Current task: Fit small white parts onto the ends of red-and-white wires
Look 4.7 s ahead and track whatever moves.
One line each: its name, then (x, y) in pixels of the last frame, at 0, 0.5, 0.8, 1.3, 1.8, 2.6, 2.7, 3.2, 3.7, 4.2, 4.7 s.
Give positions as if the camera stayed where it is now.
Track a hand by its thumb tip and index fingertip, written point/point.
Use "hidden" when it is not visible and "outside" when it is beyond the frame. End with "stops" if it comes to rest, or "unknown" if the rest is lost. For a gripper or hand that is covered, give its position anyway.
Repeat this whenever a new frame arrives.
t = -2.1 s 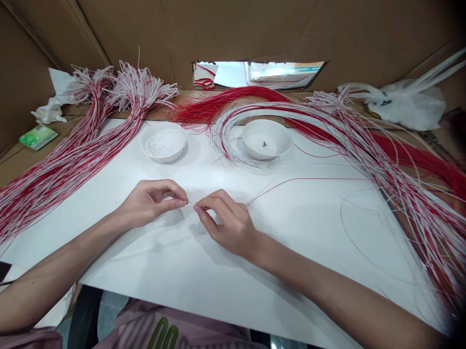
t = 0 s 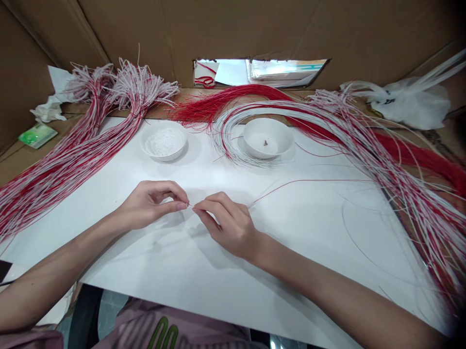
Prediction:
left hand: (188, 204)/(188, 204) (189, 204)/(189, 205) (188, 206)/(187, 206) (188, 207)/(190, 207) (187, 201)/(189, 204) (177, 195)/(179, 196) (180, 199)/(183, 200) (174, 201)/(177, 204) (186, 203)/(184, 201) stops
right hand: (200, 209)/(196, 209) (200, 210)/(197, 210) (201, 210)/(197, 212) (199, 211)/(195, 211) (199, 206)/(197, 206) (209, 201)/(199, 196) (201, 203)/(194, 203) (205, 198)/(199, 202) (203, 204)/(200, 209) stops

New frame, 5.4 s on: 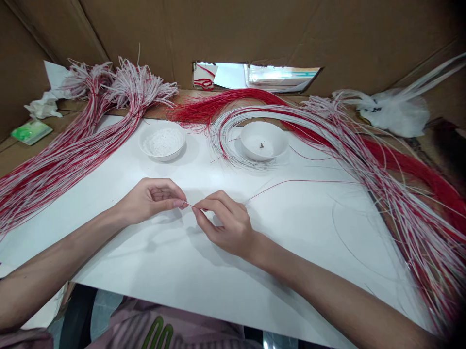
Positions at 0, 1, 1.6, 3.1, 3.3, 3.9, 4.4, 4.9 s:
left hand: (185, 203)/(183, 201) (186, 206)/(186, 204) (188, 206)/(189, 206) (174, 195)/(181, 198) (175, 199)/(182, 201) (185, 199)/(185, 197) stops
right hand: (198, 208)/(197, 211) (198, 210)/(196, 211) (198, 210)/(196, 212) (202, 199)/(195, 203) (201, 200)/(197, 203) (199, 206)/(197, 209) stops

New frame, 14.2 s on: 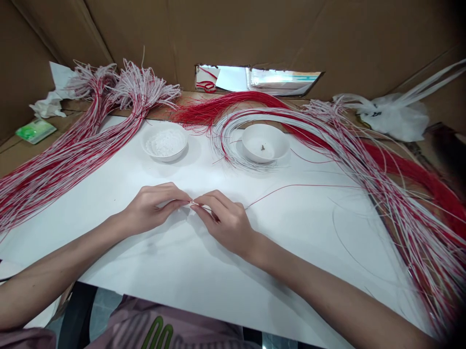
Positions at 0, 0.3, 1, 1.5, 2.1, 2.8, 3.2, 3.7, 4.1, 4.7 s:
single thin red wire: (277, 189) (277, 189) (269, 187) (279, 180) (281, 179) (278, 184) stops
left hand: (184, 203)/(194, 204) (183, 204)/(191, 206) (175, 191)/(178, 193) (176, 212)/(184, 209) (177, 213)/(187, 218) (187, 201)/(186, 197) (185, 205)/(184, 198) stops
right hand: (198, 206)/(195, 206) (200, 206)/(195, 207) (214, 202)/(205, 197) (203, 200)/(198, 204) (202, 199)/(200, 203) (201, 206)/(199, 209) stops

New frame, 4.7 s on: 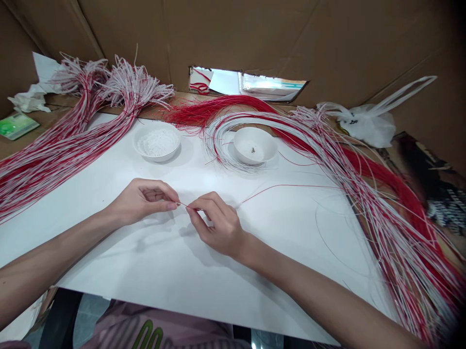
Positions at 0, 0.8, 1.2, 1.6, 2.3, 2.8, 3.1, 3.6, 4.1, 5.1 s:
single thin red wire: (265, 188) (264, 189) (263, 190) (263, 190) (263, 190) (264, 190) (265, 189) (260, 192) (257, 198) (259, 200)
left hand: (178, 207)/(176, 202) (178, 205)/(177, 202) (179, 206)/(179, 205) (178, 207)/(178, 204) (178, 208)/(178, 205) (181, 208)/(179, 207) (180, 205)/(183, 206) (170, 186)/(171, 186) (178, 200)/(186, 191) (178, 202)/(188, 194)
right hand: (193, 210)/(190, 213) (192, 211)/(189, 213) (191, 211)/(188, 212) (190, 212)/(187, 213) (190, 211)/(187, 213) (189, 210)/(185, 211) (188, 209)/(186, 210) (201, 200)/(195, 202) (198, 199)/(189, 197) (193, 203)/(187, 201)

